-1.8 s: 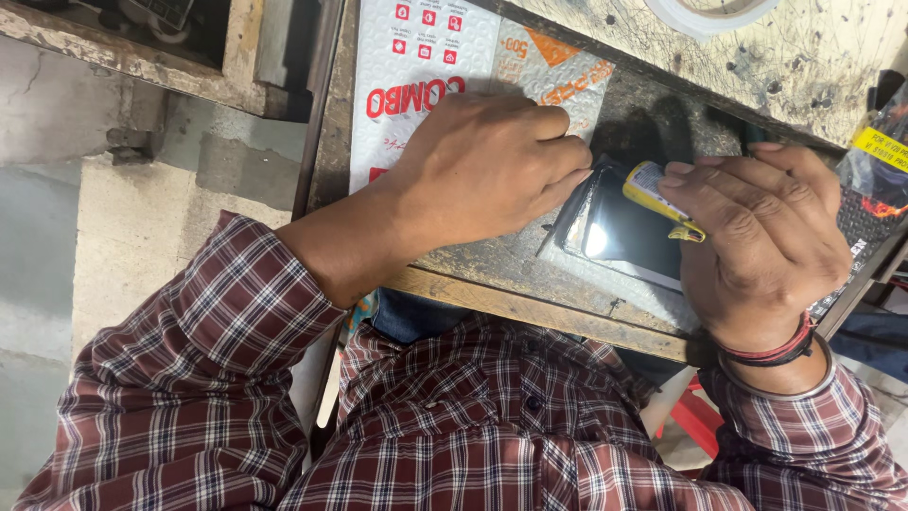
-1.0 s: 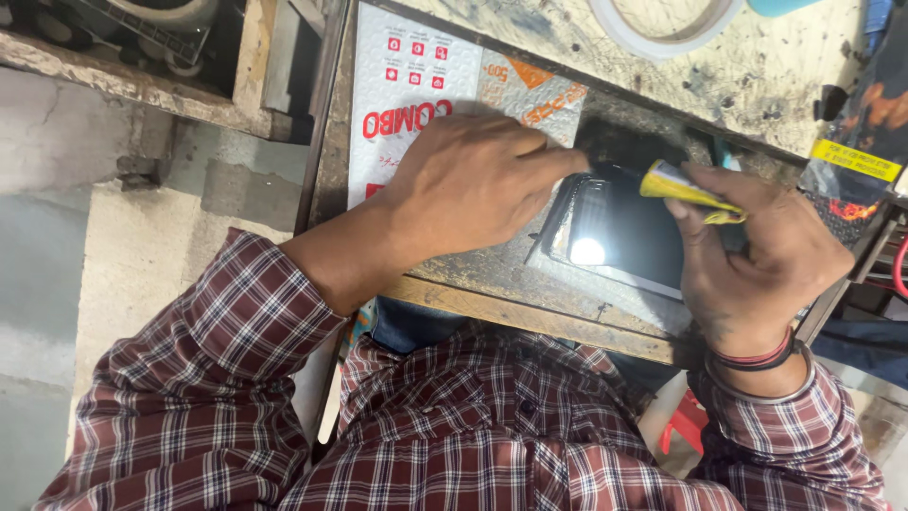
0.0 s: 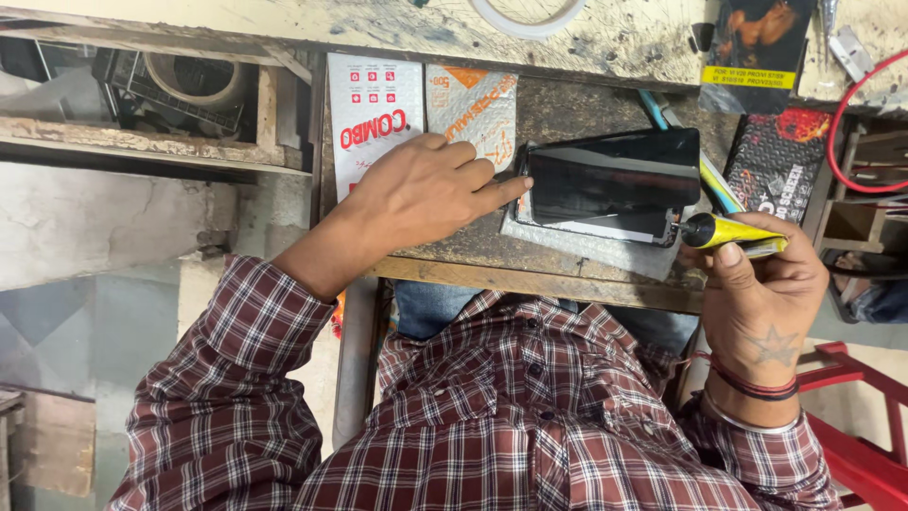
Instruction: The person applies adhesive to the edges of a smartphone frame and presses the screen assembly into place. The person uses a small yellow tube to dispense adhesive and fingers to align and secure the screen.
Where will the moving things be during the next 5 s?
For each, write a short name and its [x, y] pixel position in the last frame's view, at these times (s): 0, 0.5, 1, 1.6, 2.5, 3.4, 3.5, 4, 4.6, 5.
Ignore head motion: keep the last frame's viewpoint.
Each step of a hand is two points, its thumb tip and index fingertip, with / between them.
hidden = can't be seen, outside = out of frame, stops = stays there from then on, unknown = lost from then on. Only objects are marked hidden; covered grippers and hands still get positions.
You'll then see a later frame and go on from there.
yellow adhesive tube: [728, 233] [729, 244] [723, 246] [715, 261] [695, 263] [634, 316] [641, 326] [671, 286] stops
left hand: [472, 190]/[523, 178] [465, 213]/[514, 199] [462, 200]/[515, 188] [476, 173]/[524, 162] [476, 152]/[529, 147] [575, 322]/[581, 311] [581, 335]/[577, 326] [563, 273]/[550, 261] [575, 290]/[569, 273] [580, 290]/[572, 272]
right hand: [730, 248]/[734, 227] [730, 259]/[734, 238] [721, 259]/[727, 238] [710, 276]/[718, 253] [693, 276]/[702, 250] [629, 329]/[636, 298] [635, 336]/[642, 307] [670, 294]/[687, 272] [662, 285]/[676, 268] [664, 287]/[681, 270]

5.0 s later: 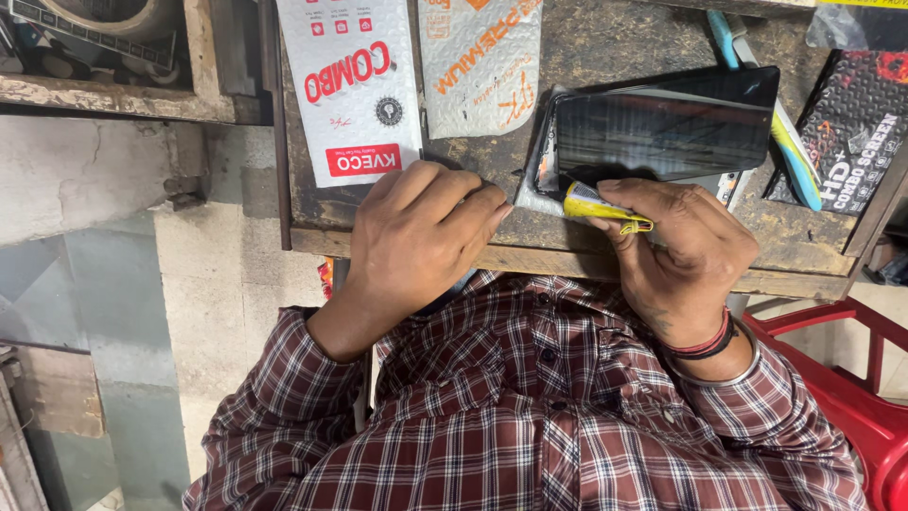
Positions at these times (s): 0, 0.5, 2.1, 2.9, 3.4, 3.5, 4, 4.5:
yellow adhesive tube: [599, 207] [600, 204] [623, 200] [635, 196] [647, 193] [647, 192] [658, 192] [668, 192]
right hand: [598, 210]/[614, 191] [598, 205]/[615, 186] [620, 199]/[641, 191] [634, 199]/[656, 185] [645, 199]/[668, 183] [644, 194]/[666, 181] [654, 193]/[676, 178] [665, 196]/[687, 177]

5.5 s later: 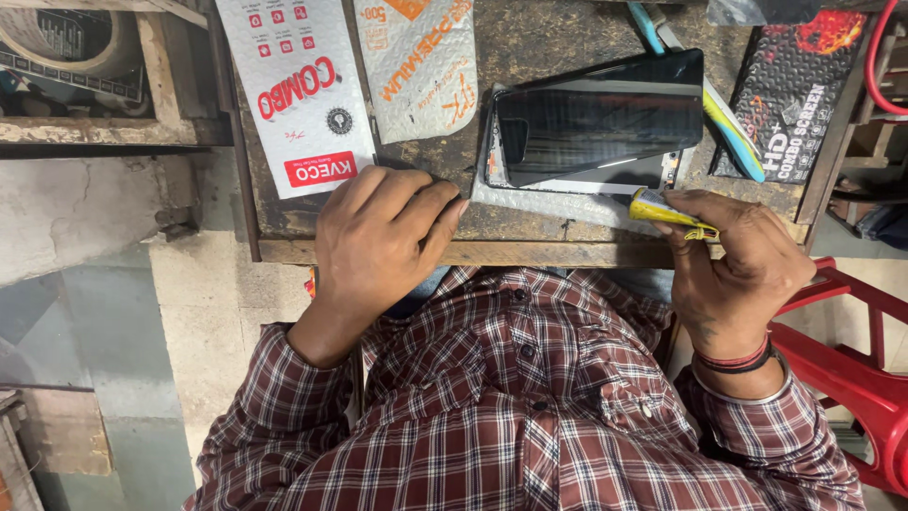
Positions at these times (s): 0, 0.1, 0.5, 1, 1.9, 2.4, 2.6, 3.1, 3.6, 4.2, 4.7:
yellow adhesive tube: [664, 213] [664, 213] [666, 214] [669, 219] [672, 217] [680, 218] [685, 219] [694, 220] [700, 219] [706, 215] [710, 210]
left hand: [460, 203]/[447, 189] [457, 204]/[445, 190] [450, 205]/[436, 192] [441, 208]/[426, 197] unknown
right hand: [663, 216]/[679, 200] [663, 218]/[680, 200] [665, 218]/[681, 205] [664, 221]/[683, 210] [677, 222]/[687, 209] [676, 219]/[697, 213] [678, 219]/[700, 214] [701, 226]/[709, 214] [698, 222]/[718, 217] [704, 215]/[720, 210] [711, 214]/[722, 204]

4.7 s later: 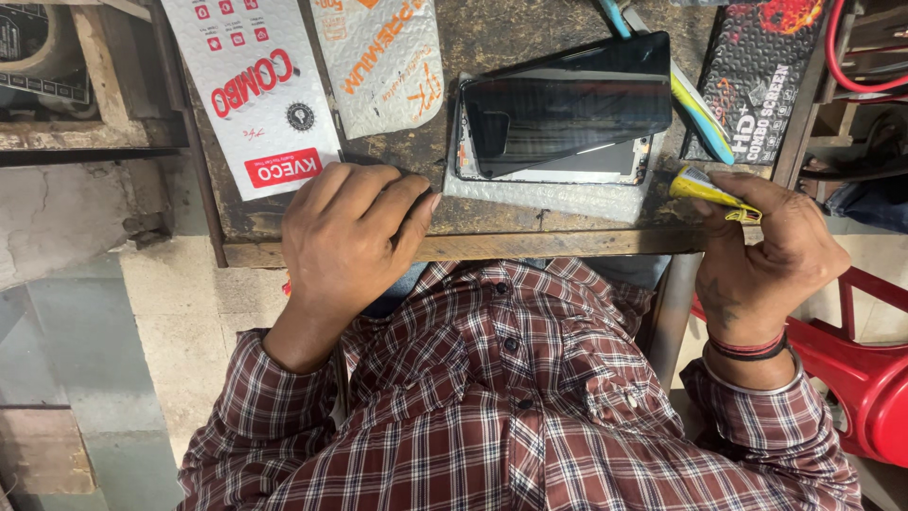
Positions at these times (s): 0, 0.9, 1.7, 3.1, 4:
yellow adhesive tube: [708, 192] [710, 186] [574, 262] [591, 257] [639, 122]
black phone screen assembly: [569, 105] [569, 105] [569, 105] [544, 89] [518, 77]
open smartphone frame: [562, 163] [562, 163] [562, 163] [552, 146] [577, 107]
clear bubble wrap sheet: [546, 197] [546, 197] [546, 197] [540, 184] [599, 113]
left hand: [433, 196]/[418, 183] [433, 194]/[418, 183] [537, 294]/[530, 262] [409, 125]/[429, 42] [423, 202]/[443, 130]
right hand: [709, 196]/[719, 185] [716, 194]/[724, 184] [570, 276]/[569, 248] [585, 270]/[598, 242] [643, 134]/[636, 119]

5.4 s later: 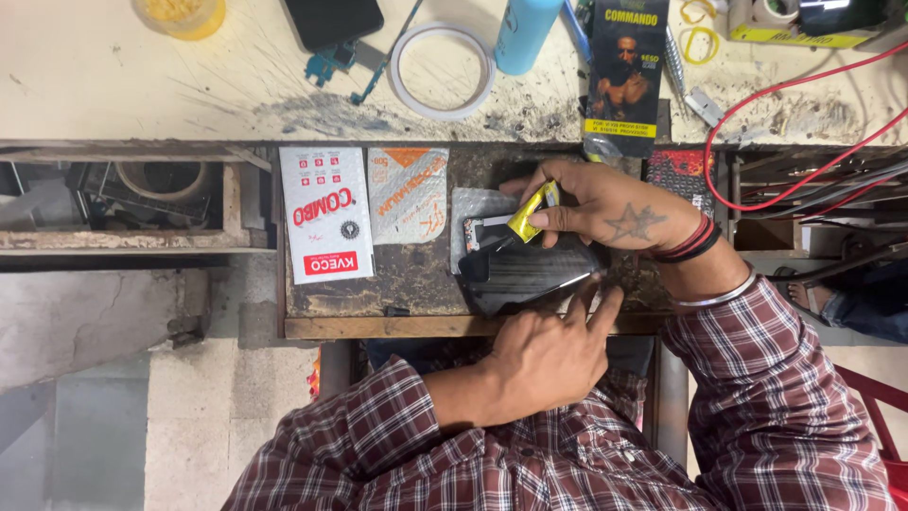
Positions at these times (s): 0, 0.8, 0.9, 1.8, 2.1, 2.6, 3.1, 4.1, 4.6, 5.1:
yellow adhesive tube: [531, 216] [588, 350] [588, 354] [645, 308] [638, 305] [635, 302] [637, 300] [541, 282] [527, 278] [528, 278]
black phone screen assembly: [532, 275] [540, 258] [540, 258] [536, 262] [533, 263] [534, 253] [537, 239] [552, 220] stops
open smartphone frame: [497, 233] [525, 261] stops
clear bubble wrap sheet: [482, 206] [518, 202] stops
left hand: [599, 348]/[610, 280] [558, 367]/[532, 352] [556, 371]/[527, 358] [463, 276]/[446, 269] [461, 277]/[448, 271] [457, 258]/[449, 251] [465, 225]/[457, 216] [481, 195]/[476, 169] [482, 193]/[472, 158] [480, 193]/[471, 158]
right hand: [528, 222]/[515, 200] [596, 365]/[598, 341] [598, 369]/[602, 348] [634, 316]/[660, 306] [628, 313]/[649, 302] [627, 308]/[647, 294] [628, 309]/[649, 293] [539, 285]/[548, 270] [524, 280]/[534, 265] [526, 278]/[535, 266]

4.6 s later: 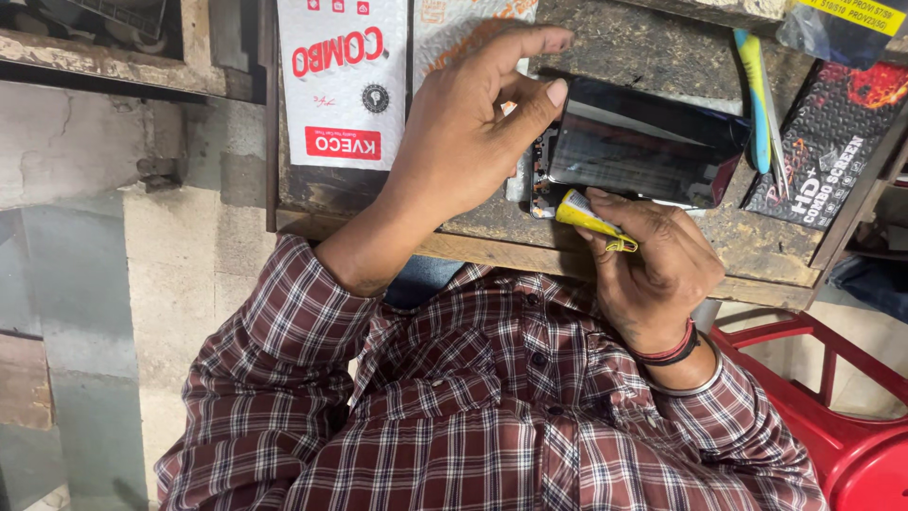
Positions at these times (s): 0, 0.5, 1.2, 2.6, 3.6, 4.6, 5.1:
yellow adhesive tube: [589, 219] [589, 218] [589, 224] [596, 238] [613, 236] [647, 237] [659, 232]
right hand: [584, 219]/[604, 205] [586, 216]/[605, 205] [589, 221]/[601, 212] [599, 238]/[607, 224] [619, 233]/[626, 223] [653, 235]/[658, 231] [666, 234]/[671, 227]

